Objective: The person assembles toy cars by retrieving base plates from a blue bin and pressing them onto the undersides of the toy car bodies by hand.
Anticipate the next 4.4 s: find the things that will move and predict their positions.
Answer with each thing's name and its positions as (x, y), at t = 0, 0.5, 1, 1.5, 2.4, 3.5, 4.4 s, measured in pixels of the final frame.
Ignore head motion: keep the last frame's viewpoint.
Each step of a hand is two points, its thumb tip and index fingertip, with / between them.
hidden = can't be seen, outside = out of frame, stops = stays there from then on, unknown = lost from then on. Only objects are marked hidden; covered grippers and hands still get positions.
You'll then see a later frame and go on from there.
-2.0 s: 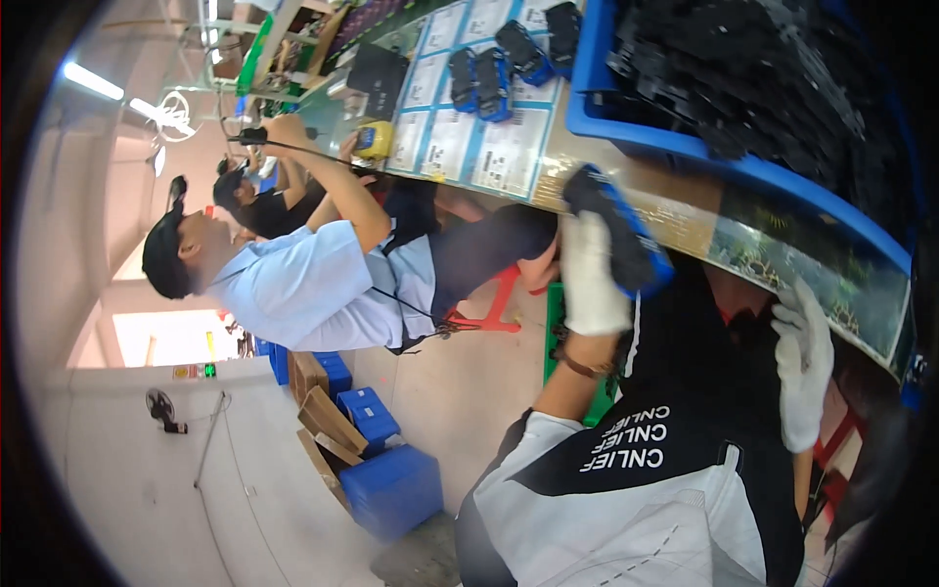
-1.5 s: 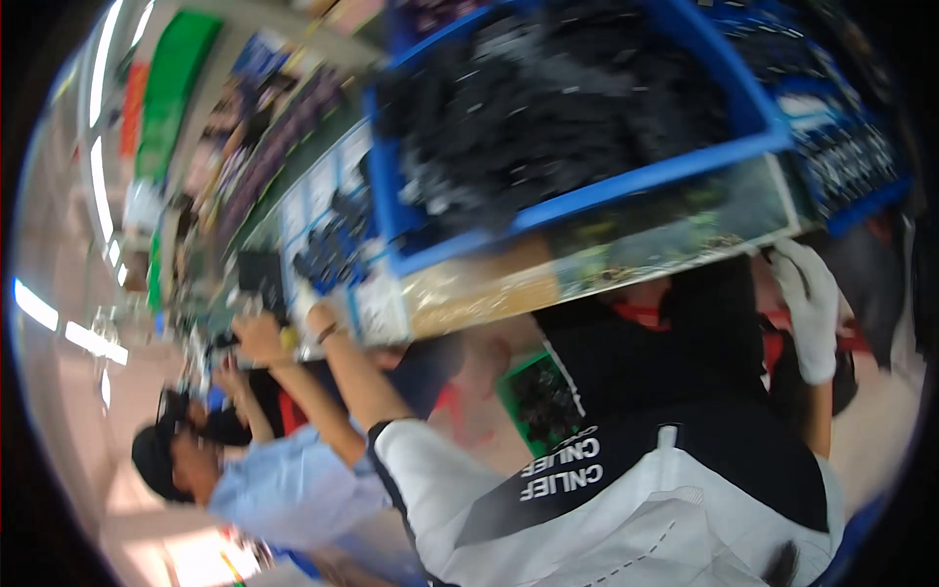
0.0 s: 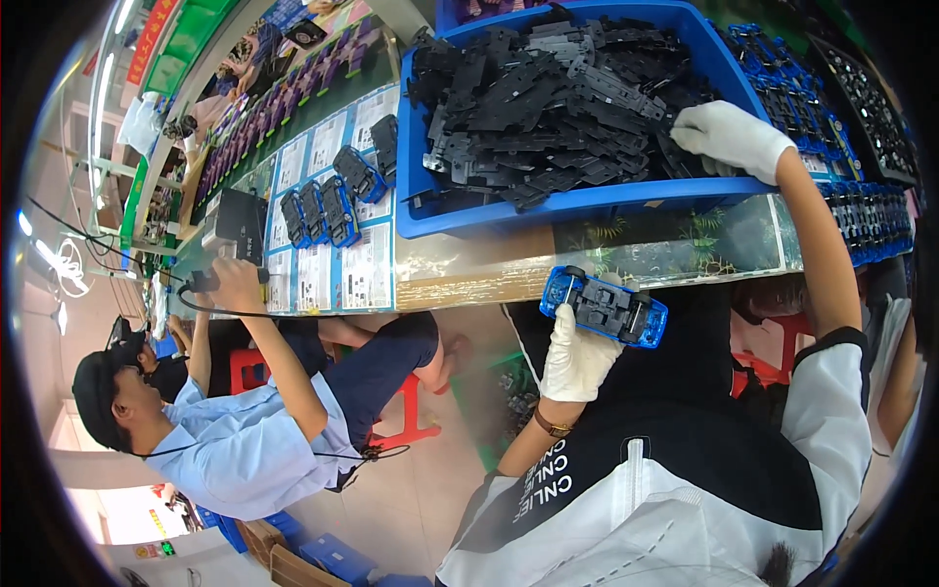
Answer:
blue toy car: (603, 307) (609, 301) (613, 293) (615, 278) (616, 289) (336, 290) (287, 236)
black base plate: hidden hidden (699, 133) (618, 277) (617, 294) (335, 290) (287, 235)
left hand: (560, 309)/(587, 268) (564, 299)/(594, 257) (550, 297)/(600, 243) (601, 312)/(606, 241) (618, 286)/(589, 243) (323, 290)/(312, 288) (463, 307)/(475, 282)
right hand: (685, 142)/(690, 146) (704, 140)/(709, 134) (728, 168)/(713, 131) (634, 299)/(623, 267) (659, 312)/(656, 263) (700, 311)/(694, 286) (820, 295)/(827, 295)

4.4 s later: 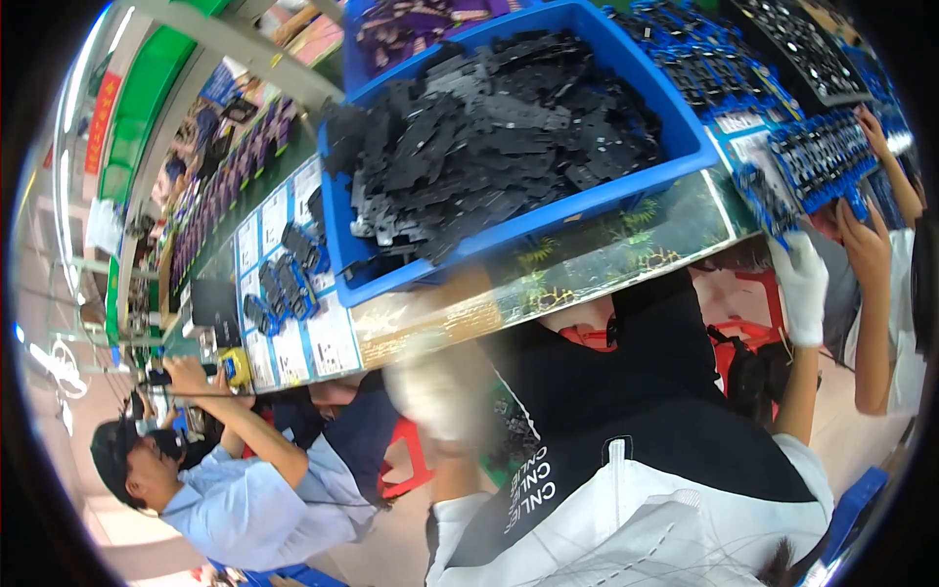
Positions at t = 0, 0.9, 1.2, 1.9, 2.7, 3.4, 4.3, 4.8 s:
blue toy car: (766, 203) (532, 338) (537, 333) (541, 336) (522, 314) (521, 312) (530, 309) (393, 370)
black base plate: hidden hidden hidden hidden (528, 304) (525, 315) (531, 312) (394, 372)
left hand: (415, 360)/(422, 335) (454, 361)/(516, 304) (456, 355)/(516, 296) (462, 354)/(524, 302) (444, 347)/(502, 267) (515, 312)/(500, 273) (522, 307)/(511, 273) (380, 378)/(379, 359)
right hand: (781, 252)/(788, 250) (547, 117)/(563, 102) (544, 84)/(550, 78) (543, 145)/(517, 110) (591, 321)/(543, 298) (581, 324)/(566, 268) (590, 311)/(575, 281) (582, 342)/(565, 316)

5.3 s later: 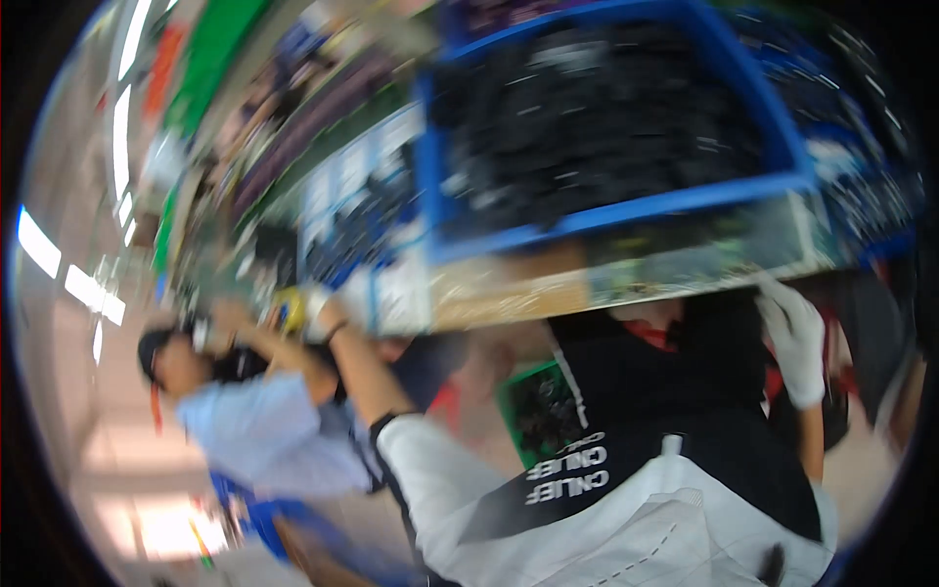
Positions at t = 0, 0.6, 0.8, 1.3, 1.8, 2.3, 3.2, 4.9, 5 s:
blue toy car: (376, 307) (305, 280) stops
blue toy car: hidden (847, 218) (847, 202) (598, 297) (601, 311) (616, 310) (610, 296) (624, 296) (622, 296)
black base plate: (374, 309) (304, 279) stops
black base plate: hidden hidden hidden hidden hidden hidden (679, 152) (623, 300) (622, 300)
left hand: (288, 324)/(278, 312) (411, 315)/(403, 299) (650, 320)/(670, 263) (514, 326)/(575, 255) (518, 323)/(586, 268) (530, 315)/(605, 266) (521, 307)/(593, 247) (606, 289)/(596, 249) (608, 289)/(597, 251)
right hand: (770, 301)/(769, 285) (850, 265)/(857, 261) (851, 279)/(859, 268) (700, 167)/(687, 138) (678, 31)/(659, 4) (689, 149)/(647, 109) (711, 171)/(687, 135) (668, 326)/(664, 265) (666, 327)/(662, 266)

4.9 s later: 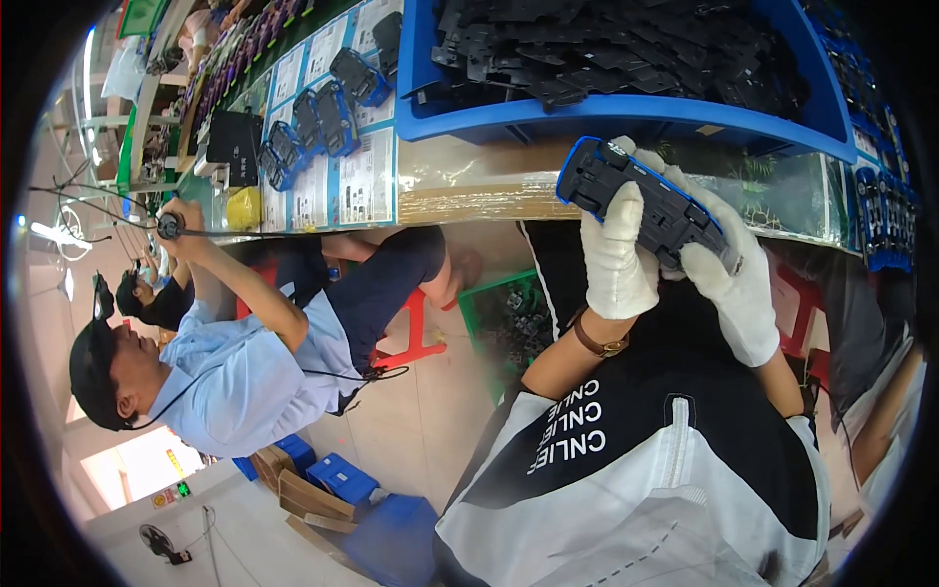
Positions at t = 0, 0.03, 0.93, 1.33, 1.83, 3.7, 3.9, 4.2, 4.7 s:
blue toy car: (646, 207) (644, 207) (625, 211) (632, 219) (649, 216) hidden hidden (272, 145) (272, 145)
blue toy car: hidden hidden hidden hidden hidden hidden (868, 204) (862, 217) (856, 189)
black base plate: (644, 211) (642, 211) (621, 219) (625, 228) (640, 231) hidden hidden (272, 145) (272, 145)
left hand: (630, 191)/(619, 147) (633, 192)/(620, 149) (597, 185)/(611, 165) (639, 208)/(618, 173) (642, 219)/(631, 173) (277, 194)/(263, 180) (268, 166)/(267, 164) (266, 190)/(265, 188) (741, 246)/(752, 184)
right hand: (692, 253)/(691, 187) (690, 254)/(688, 187) (664, 259)/(671, 198) (665, 267)/(679, 199) (669, 269)/(697, 204) (786, 260)/(786, 242) (831, 262)/(842, 248) (860, 264)/(871, 266) (854, 267)/(865, 263)

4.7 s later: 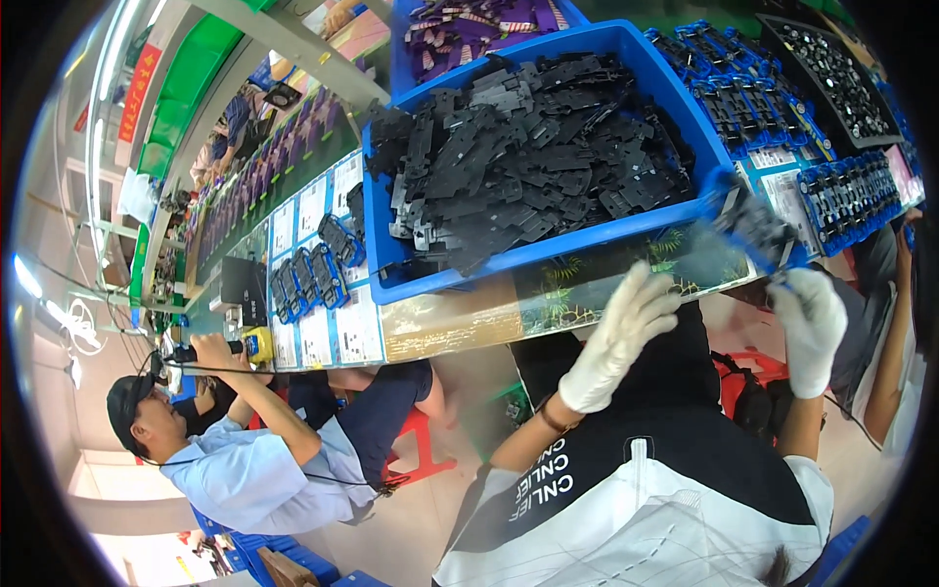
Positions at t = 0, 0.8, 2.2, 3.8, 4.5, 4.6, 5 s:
blue toy car: (754, 225) (536, 347) (561, 327) (590, 361) (307, 192) (307, 176) (209, 198)
black base plate: hidden hidden (590, 308) (590, 364) (329, 228) (332, 213) (245, 233)
left hand: (624, 336)/(645, 275) (484, 357)/(521, 299) (508, 346)/(560, 270) (582, 362)/(576, 309) (304, 228)/(347, 191) (292, 200)/(354, 183) (232, 213)/(272, 182)
right hand: (776, 292)/(786, 283) (654, 132)/(655, 129) (629, 337)/(618, 295) (638, 387)/(638, 326) (422, 196)/(457, 164) (358, 194)/(399, 164) (247, 262)/(291, 183)

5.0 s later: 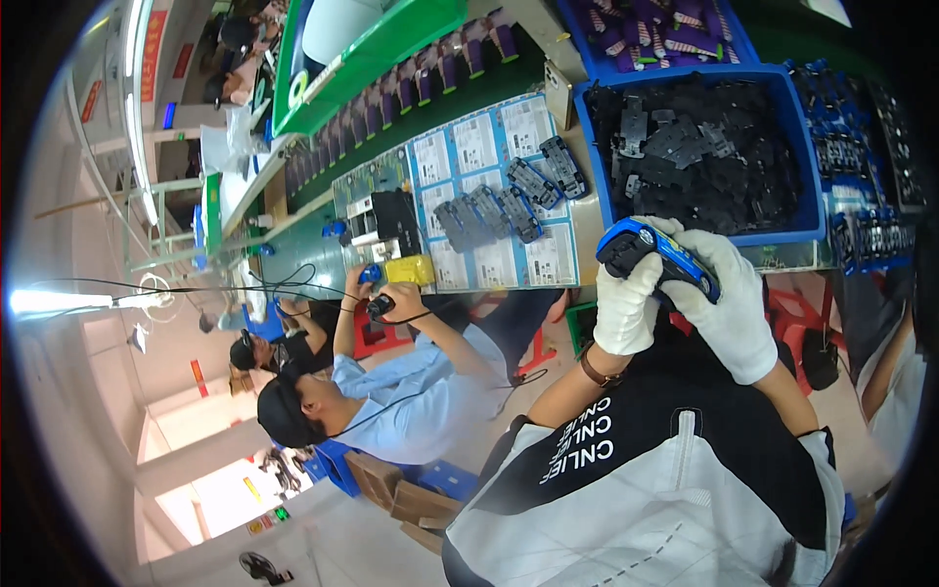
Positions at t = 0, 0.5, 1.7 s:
blue toy car: (657, 258) (717, 293) (841, 375)
black base plate: (651, 267) (710, 302) (835, 384)
left hand: (661, 263)/(653, 226) (721, 298)/(712, 258) (851, 389)/(848, 345)
right hand: (672, 293)/(687, 244) (730, 325)/(747, 271) (832, 391)/(858, 354)

